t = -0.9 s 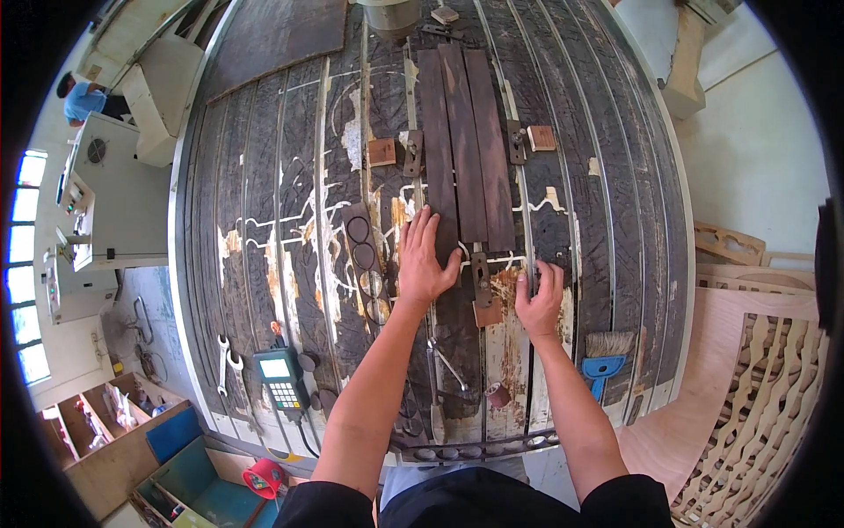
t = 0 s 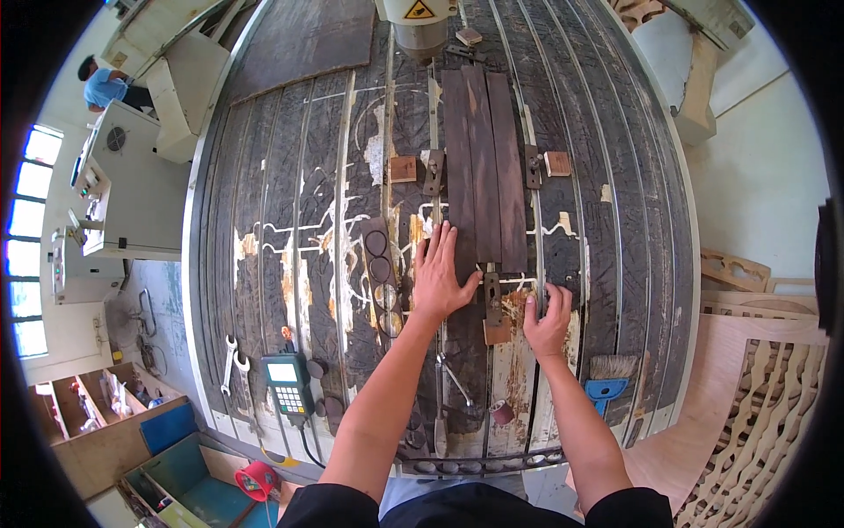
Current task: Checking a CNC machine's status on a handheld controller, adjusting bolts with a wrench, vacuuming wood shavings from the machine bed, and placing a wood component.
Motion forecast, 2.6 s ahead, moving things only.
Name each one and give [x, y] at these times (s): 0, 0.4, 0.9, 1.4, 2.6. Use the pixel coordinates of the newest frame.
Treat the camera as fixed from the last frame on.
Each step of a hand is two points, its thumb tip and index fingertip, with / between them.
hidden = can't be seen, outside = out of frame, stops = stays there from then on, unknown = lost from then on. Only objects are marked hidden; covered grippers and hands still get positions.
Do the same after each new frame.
left hand: [477, 272]/[450, 226] [431, 209]/[416, 196] [437, 179]/[418, 170] [440, 175]/[420, 168] [415, 181]/[417, 159]

